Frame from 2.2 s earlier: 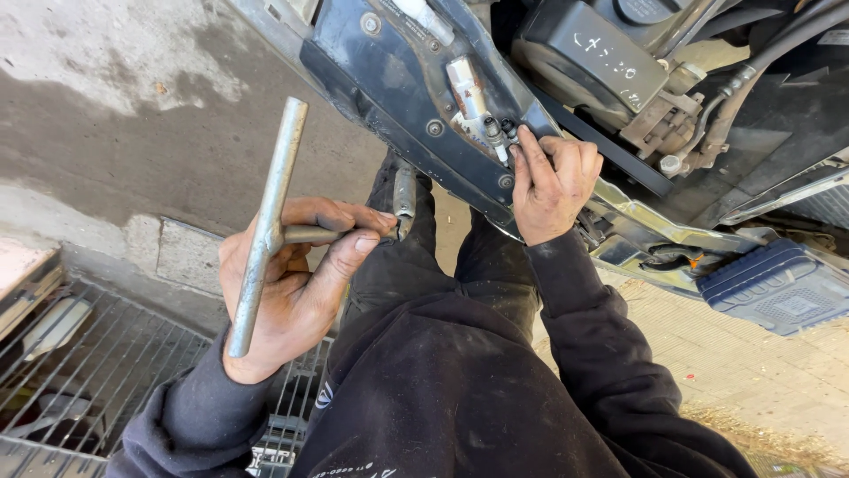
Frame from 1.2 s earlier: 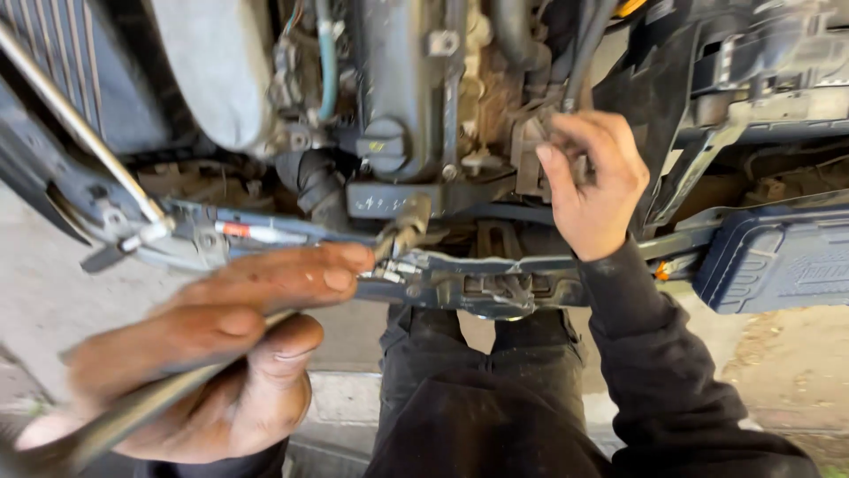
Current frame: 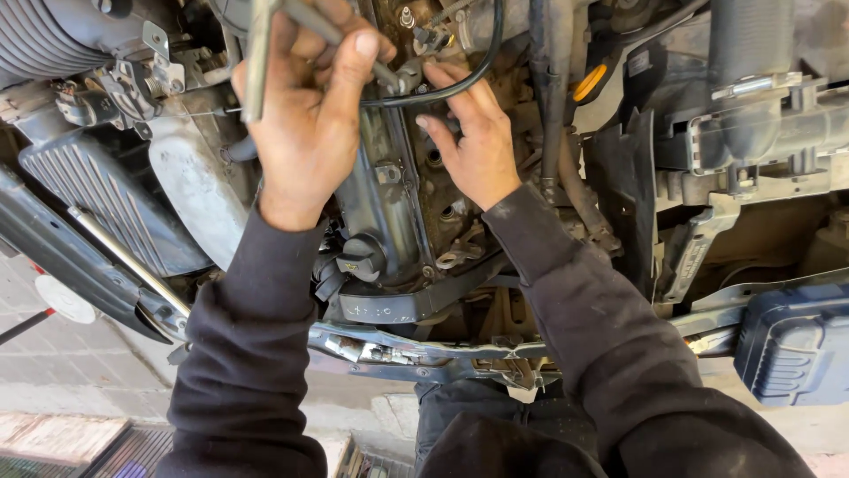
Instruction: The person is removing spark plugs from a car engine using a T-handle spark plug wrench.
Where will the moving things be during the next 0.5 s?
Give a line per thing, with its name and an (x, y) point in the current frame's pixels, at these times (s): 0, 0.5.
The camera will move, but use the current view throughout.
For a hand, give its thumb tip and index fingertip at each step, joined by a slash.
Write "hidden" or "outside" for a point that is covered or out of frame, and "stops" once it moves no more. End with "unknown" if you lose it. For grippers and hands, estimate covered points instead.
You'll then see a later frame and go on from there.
metal T-handle spark plug wrench: (318, 27) (386, 28)
left hand: (368, 33)/(350, 16) (424, 26)/(401, 22)
right hand: (426, 118)/(432, 65) (438, 98)/(442, 72)

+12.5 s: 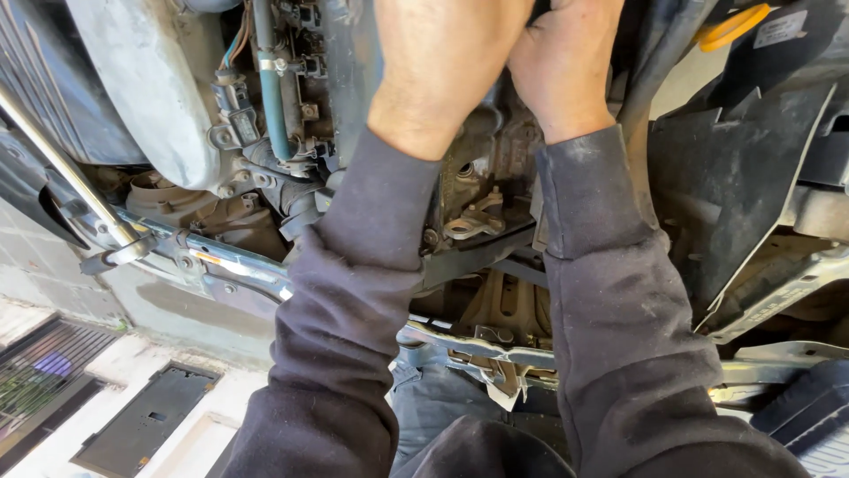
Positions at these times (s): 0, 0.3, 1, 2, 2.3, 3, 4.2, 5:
metal T-handle spark plug wrench: hidden hidden outside (268, 81) (121, 166) outside (207, 464) (199, 448)
white ceramic spark plug: hidden hidden hidden hidden hidden (524, 136) (373, 372) (311, 305)

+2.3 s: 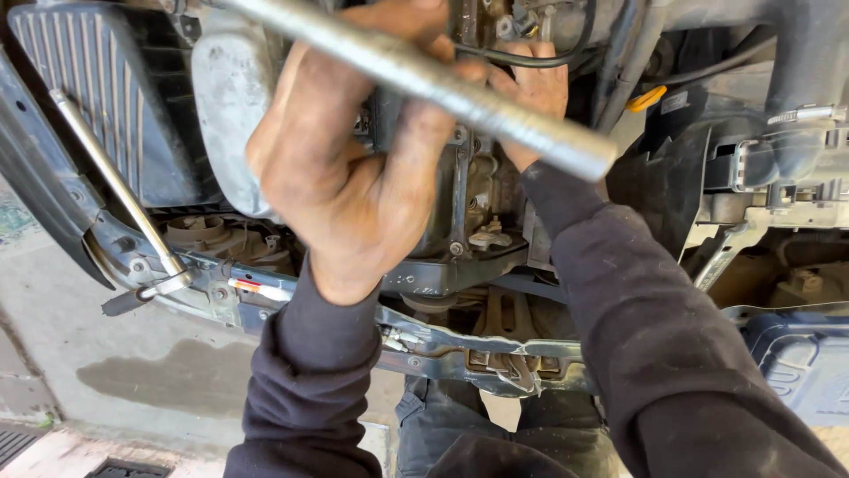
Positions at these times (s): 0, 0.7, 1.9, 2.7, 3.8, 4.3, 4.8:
metal T-handle spark plug wrench: (431, 80) (170, 460) outside (211, 477) outside (359, 381) outside
white ceramic spark plug: hidden (537, 137) (397, 369) (333, 312) (349, 331) stops
left hand: (455, 78)/(412, 29) (204, 462)/(158, 419) outside/(226, 468) outside/(219, 462) outside (365, 363)/(336, 334) outside
right hand: (503, 81)/(497, 57) (577, 136)/(592, 127) (437, 365)/(445, 358) (377, 308)/(388, 299) (448, 392)/(455, 375) (445, 234)/(475, 186) outside

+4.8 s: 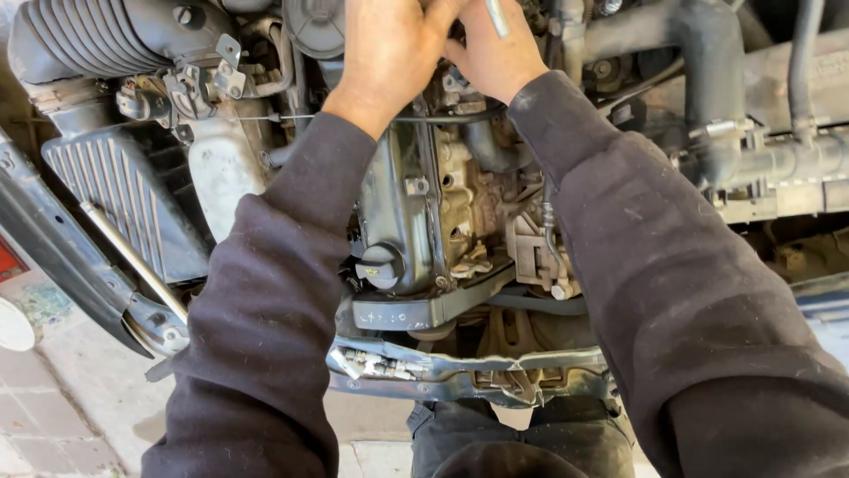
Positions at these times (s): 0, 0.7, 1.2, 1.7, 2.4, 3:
metal T-handle spark plug wrench: (488, 11) (462, 5) (460, 6) outside outside outside
left hand: outside (472, 13)/(452, 1) (473, 5)/outside (481, 4)/outside outside outside
right hand: (442, 39)/(444, 6) (450, 44)/(458, 40) (452, 41)/(457, 36) (457, 42)/(464, 29) (458, 36)/(465, 45) (459, 45)/(461, 43)

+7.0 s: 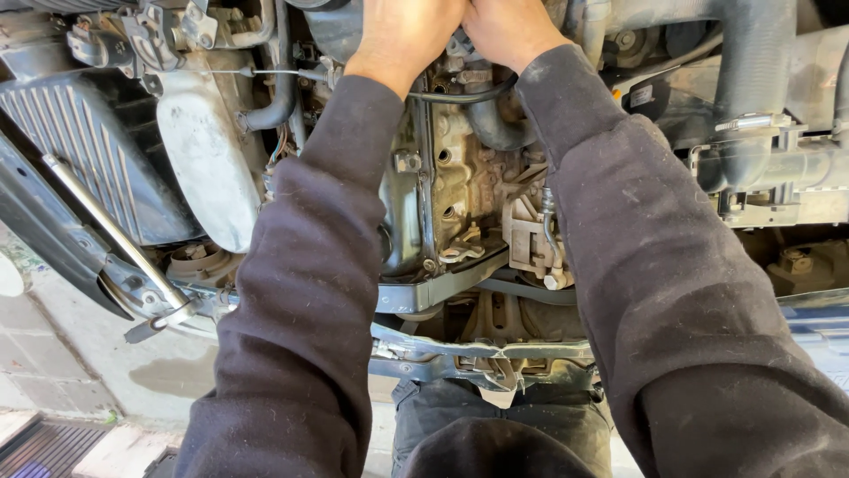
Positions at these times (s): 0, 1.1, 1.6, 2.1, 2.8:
white ceramic spark plug: hidden hidden hidden (481, 135) outside

